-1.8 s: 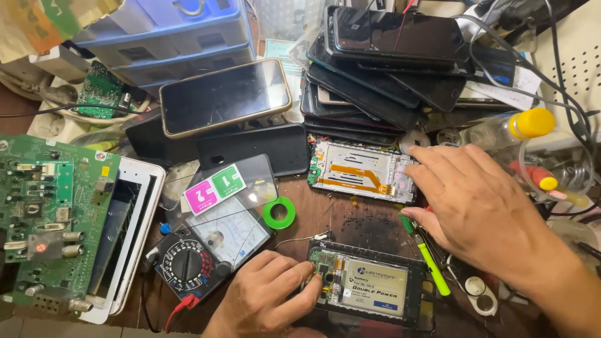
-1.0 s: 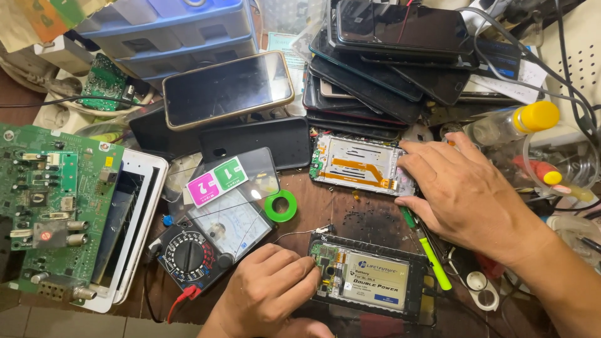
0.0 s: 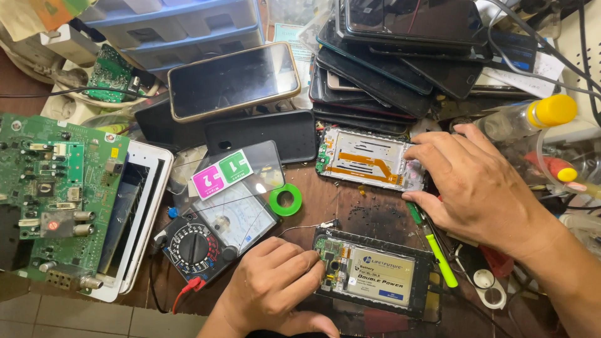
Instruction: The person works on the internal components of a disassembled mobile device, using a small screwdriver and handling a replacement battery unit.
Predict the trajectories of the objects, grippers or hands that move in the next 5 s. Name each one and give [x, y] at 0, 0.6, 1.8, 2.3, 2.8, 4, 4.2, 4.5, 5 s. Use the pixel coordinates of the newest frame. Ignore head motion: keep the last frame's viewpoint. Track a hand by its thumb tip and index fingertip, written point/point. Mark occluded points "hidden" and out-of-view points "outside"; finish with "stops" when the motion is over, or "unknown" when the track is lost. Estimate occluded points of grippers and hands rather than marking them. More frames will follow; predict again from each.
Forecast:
black smartphone: [411, 16] [411, 16] [411, 16] [411, 16] [400, 19] [396, 154] [389, 160] [387, 155] [386, 154]
left hand: [344, 334]/[321, 268] [345, 333]/[321, 268] [343, 323]/[324, 268] [340, 317]/[324, 268] [325, 276]/[319, 266] [342, 319]/[321, 267] [343, 322]/[321, 268] [340, 319]/[322, 266] [339, 315]/[322, 264]
right hand: [407, 198]/[413, 155] [410, 197]/[413, 149] [409, 198]/[400, 154] [429, 183]/[423, 120] [419, 69]/outside [423, 190]/[404, 115] [407, 196]/[398, 128] [392, 195]/[394, 125] [397, 197]/[408, 135]

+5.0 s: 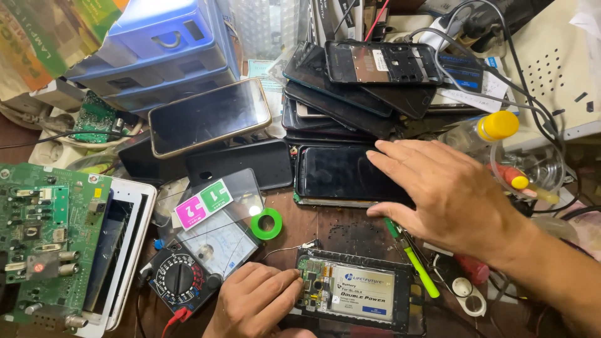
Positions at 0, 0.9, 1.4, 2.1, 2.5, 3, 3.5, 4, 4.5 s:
black plastic motherboard cover: [409, 64] [400, 59] [404, 29] [361, 251] [366, 272] [350, 286] [334, 258] [310, 287] [293, 289]
opened phone with Double Power battery: [354, 289] [353, 291] [354, 291] [352, 287] [351, 291] [353, 292] [353, 292] [353, 292] [333, 296]
left hand: [316, 333]/[302, 284] [318, 336]/[301, 288] [320, 337]/[300, 288] outside/[296, 286] outside/[300, 280] [337, 278]/[328, 250] [327, 270]/[316, 264] outside/[272, 304] outside/[280, 303]
right hand: [370, 213]/[372, 156] [382, 71]/[406, 42] [411, 47]/[418, 34] [374, 271]/[367, 242] [380, 288]/[376, 265] [366, 301]/[370, 279] [337, 283]/[347, 247] [318, 314]/[311, 281] [308, 315]/[298, 283]

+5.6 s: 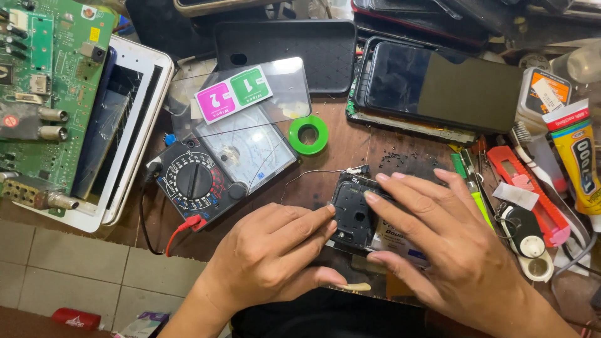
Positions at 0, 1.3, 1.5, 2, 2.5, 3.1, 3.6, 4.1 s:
opened phone with Double Power battery: [390, 235] [383, 241] [383, 241] [382, 241] [385, 240] [383, 240] [382, 238] [376, 236]
left hand: [350, 281]/[330, 230] [346, 284]/[334, 226] [351, 298]/[350, 235] [345, 282]/[321, 232] [347, 292]/[331, 237] [352, 291]/[327, 241] [349, 297]/[336, 233] [349, 295]/[335, 234]
right hand: [373, 255]/[369, 199] [350, 247]/[351, 204] [354, 247]/[350, 206] [352, 248]/[352, 204] [356, 252]/[353, 206] [354, 232]/[352, 197] [351, 235]/[354, 194] [354, 231]/[345, 197]

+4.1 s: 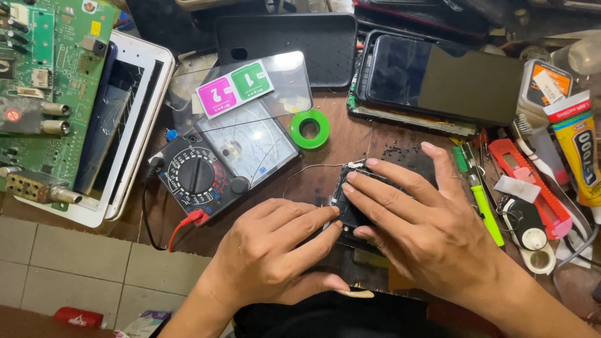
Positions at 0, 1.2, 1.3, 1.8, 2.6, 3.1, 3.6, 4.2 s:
black plastic motherboard cover: [353, 204] [360, 206] [360, 208] [364, 210] [384, 198] [382, 197] [389, 203] [378, 210]
lime green screwdriver: [485, 211] [485, 211] [485, 211] [485, 211] [476, 199] [479, 207] [516, 183] [516, 198]
opened phone with Double Power battery: [377, 230] [389, 223] [394, 219] [400, 219] [409, 226] stops
left hand: [352, 287]/[337, 227] [355, 292]/[335, 234] [354, 291]/[334, 234] [358, 292]/[340, 231] [391, 276]/[374, 221] [390, 272]/[374, 219] [393, 272]/[377, 221] [393, 263]/[405, 222]
right hand: [356, 225]/[347, 190] [385, 241]/[377, 204] [394, 246]/[376, 216] [379, 281]/[366, 238] [475, 216]/[501, 214] [474, 202]/[499, 213] [521, 194]/[535, 183] [529, 200]/[545, 180]

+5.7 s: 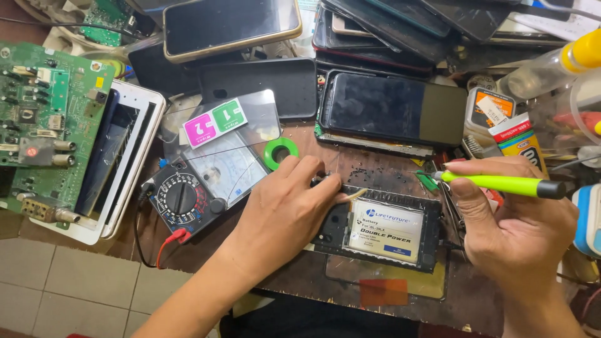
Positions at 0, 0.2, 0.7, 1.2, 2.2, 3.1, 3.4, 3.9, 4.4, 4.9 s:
lime green screwdriver: [493, 183] [495, 184] [495, 184] [484, 178] [468, 182] [448, 183] [462, 188] [445, 221] [436, 227] [436, 228]
small black and white component: [319, 178] [303, 185] [239, 212] hidden hidden hidden hidden hidden hidden hidden
left hand: [344, 188]/[323, 193] [329, 179]/[311, 197] [240, 222]/[224, 217] [103, 321]/[95, 248] [362, 229]/[355, 206] [363, 223]/[353, 207] [362, 223]/[354, 205] [357, 205]/[351, 195] [358, 205]/[352, 196] [354, 201]/[353, 199]
right hand: [460, 173]/[456, 176] [459, 175]/[456, 177] [458, 174]/[457, 174] [449, 173]/[445, 172] [440, 171]/[441, 171] [421, 176]/[424, 172] [432, 180]/[433, 172] [418, 222]/[415, 208] [410, 227]/[406, 215] [408, 227]/[406, 218]

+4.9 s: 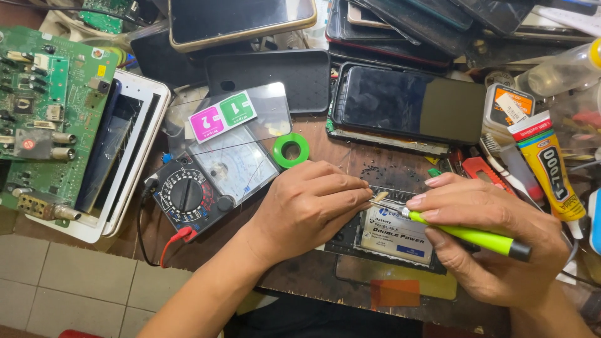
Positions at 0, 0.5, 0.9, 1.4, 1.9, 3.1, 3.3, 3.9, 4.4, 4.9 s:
lime green screwdriver: [462, 231] [458, 230] [458, 227] [504, 196] [508, 195] [509, 184] [505, 181] [499, 182] [496, 205] [452, 227]
left hand: [370, 200]/[369, 198] [369, 200]/[369, 198] [370, 201]/[369, 197] [360, 178]/[361, 171] [326, 164]/[345, 184] [372, 212]/[350, 191] [370, 228]/[343, 203] [368, 222]/[343, 202] [375, 227]/[365, 204] [369, 221]/[360, 203]
right hand: [430, 229]/[428, 219] [426, 229]/[423, 216] [427, 227]/[426, 213] [468, 182]/[478, 176] [473, 181]/[478, 178] [478, 169]/[481, 172] [477, 167]/[480, 172] [472, 170]/[476, 175] [460, 199]/[460, 196] [420, 226]/[419, 215]

